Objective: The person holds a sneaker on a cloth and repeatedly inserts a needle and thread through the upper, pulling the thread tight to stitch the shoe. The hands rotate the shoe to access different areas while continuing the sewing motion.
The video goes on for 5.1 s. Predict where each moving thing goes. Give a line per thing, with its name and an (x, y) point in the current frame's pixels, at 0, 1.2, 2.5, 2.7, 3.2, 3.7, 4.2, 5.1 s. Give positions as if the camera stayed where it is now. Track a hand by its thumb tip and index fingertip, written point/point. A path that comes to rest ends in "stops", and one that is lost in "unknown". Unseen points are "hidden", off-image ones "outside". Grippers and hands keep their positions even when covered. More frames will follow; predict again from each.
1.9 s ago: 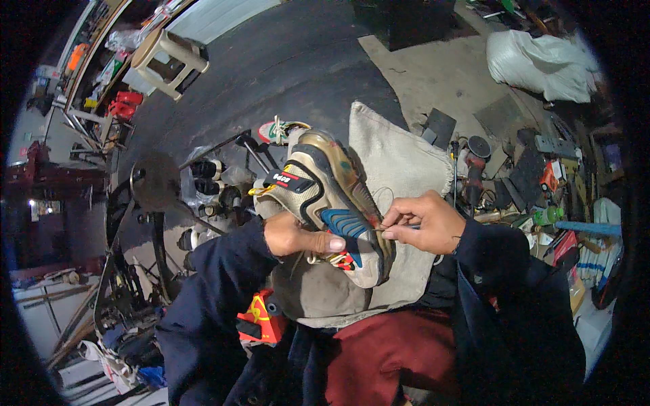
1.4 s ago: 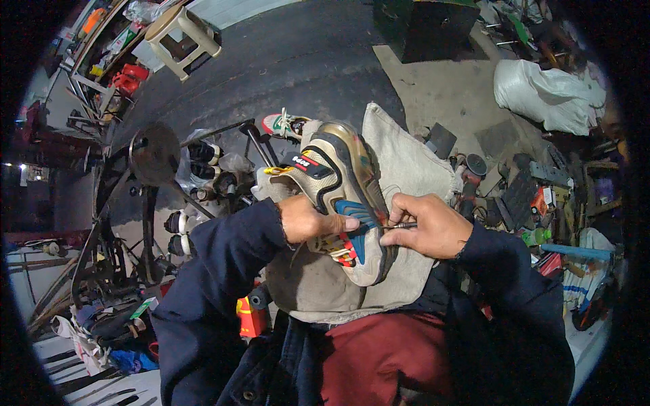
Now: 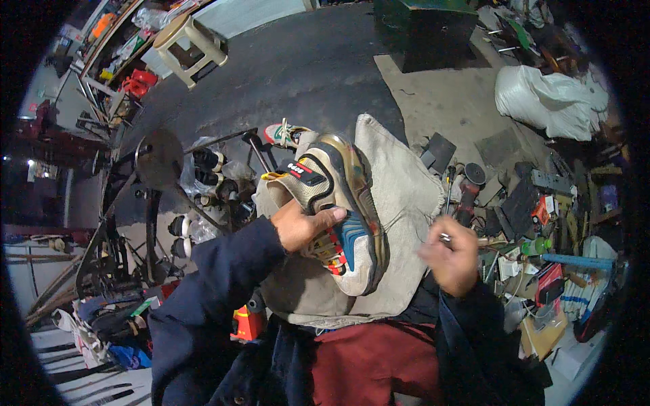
beige and blue sneaker: (339, 211) (329, 203) (333, 211) (333, 211) (328, 211) stops
metal stitching awl: (445, 239) (387, 250) (393, 237) (419, 229) (389, 240) (390, 246) (381, 247) hidden
thin dark thread: (408, 217) (369, 245) (336, 225) (386, 224) (377, 235) (232, 231) (230, 251) (400, 225)
left hand: (342, 213)/(346, 198) (347, 256)/(355, 242) (263, 221)/(278, 222) (171, 204)/(195, 202) (177, 188)/(194, 197) (149, 187)/(164, 195) (155, 215)/(165, 222) (256, 217)/(259, 194)
right hand: (415, 251)/(436, 249) (380, 256)/(380, 243) (386, 245)/(387, 233) (409, 225)/(404, 231) (361, 256)/(387, 242) (357, 258)/(383, 242) (355, 254)/(377, 248) (425, 246)/(413, 220)

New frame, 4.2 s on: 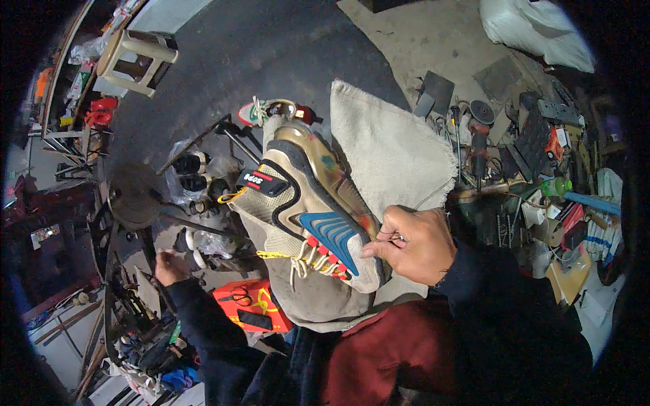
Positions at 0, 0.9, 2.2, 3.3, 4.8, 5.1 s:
beige and blue sneaker: (319, 209) (323, 213) (324, 211) (333, 205) (307, 218) (303, 217)
metal stitching awl: (394, 239) hidden (398, 246) (405, 236) (368, 245) (377, 244)
thin dark thread: (239, 254) (421, 227) (396, 197) stops
left hand: (153, 247)/(165, 250) (242, 246)/(237, 214) (360, 260)/(362, 224) (361, 245)/(362, 220) (338, 258)/(339, 238) (323, 248)/(330, 236)
right hand: (365, 253)/(390, 239) (446, 229)/(428, 203) (415, 254)/(392, 246) (419, 241)/(397, 237) (381, 256)/(377, 245) (374, 250)/(378, 245)

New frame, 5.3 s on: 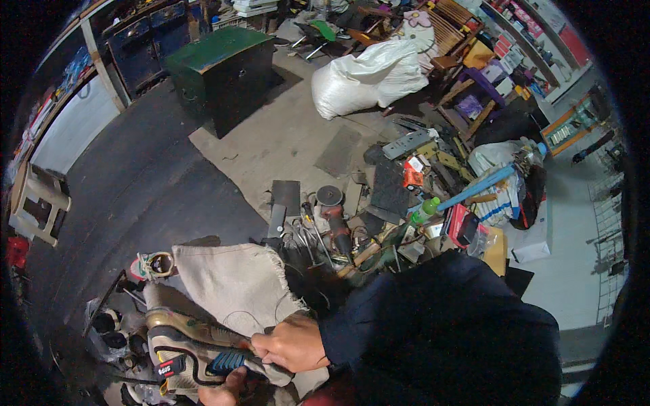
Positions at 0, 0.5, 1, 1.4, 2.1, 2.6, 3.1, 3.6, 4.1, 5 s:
beige and blue sneaker: (208, 352) (229, 352) (241, 345) (246, 345) (238, 376) (242, 362) (243, 362) (247, 350) (252, 340) (258, 332)
metal stitching awl: (277, 349) (291, 341) (296, 333) (298, 328) (306, 314) (305, 317) (306, 314) (307, 320) (312, 307) hidden
thin dark thread: (242, 318) (242, 318) (242, 318) (242, 318) (249, 331) (259, 307) (264, 297) (273, 288) (284, 266) hidden
left hand: (236, 370)/(237, 361) (232, 373)/(234, 362) (218, 382)/(213, 372) (227, 383)/(221, 374) (200, 377)/(204, 380) (256, 369)/(259, 359) (272, 356)/(285, 345) (273, 345)/(282, 331) (274, 336)/(278, 334) (257, 325)/(247, 311)
right hand: (269, 361)/(266, 352) (290, 349)/(290, 342) (297, 339)/(297, 334) (300, 332)/(301, 326) (307, 322)/(304, 315) (307, 324)/(306, 317) (311, 322)/(309, 316) (311, 334)/(310, 318) (313, 328)/(318, 297) (374, 298)/(375, 298)

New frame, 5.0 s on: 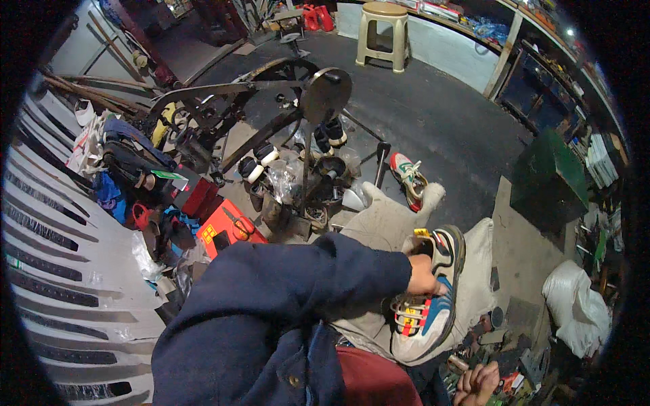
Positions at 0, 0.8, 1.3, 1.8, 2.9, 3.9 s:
beige and blue sneaker: (432, 292) (420, 286) (438, 280) (437, 283) (431, 285) (422, 279)
metal stitching awl: hidden (452, 330) (451, 332) (443, 334) (479, 339) (434, 329)
thin dark thread: hidden hidden (468, 307) (460, 308) (457, 319) (407, 264)
left hand: (440, 291)/(439, 279) (394, 199)/(388, 222) (418, 320)/(423, 313) (426, 313)/(430, 309) (365, 240)/(369, 238) (349, 167)/(340, 183)
right hand: (490, 368)/(481, 371) (425, 331)/(446, 326) (436, 331)/(443, 329) (440, 336)/(444, 328) (475, 333)/(459, 340) (416, 324)/(431, 335)

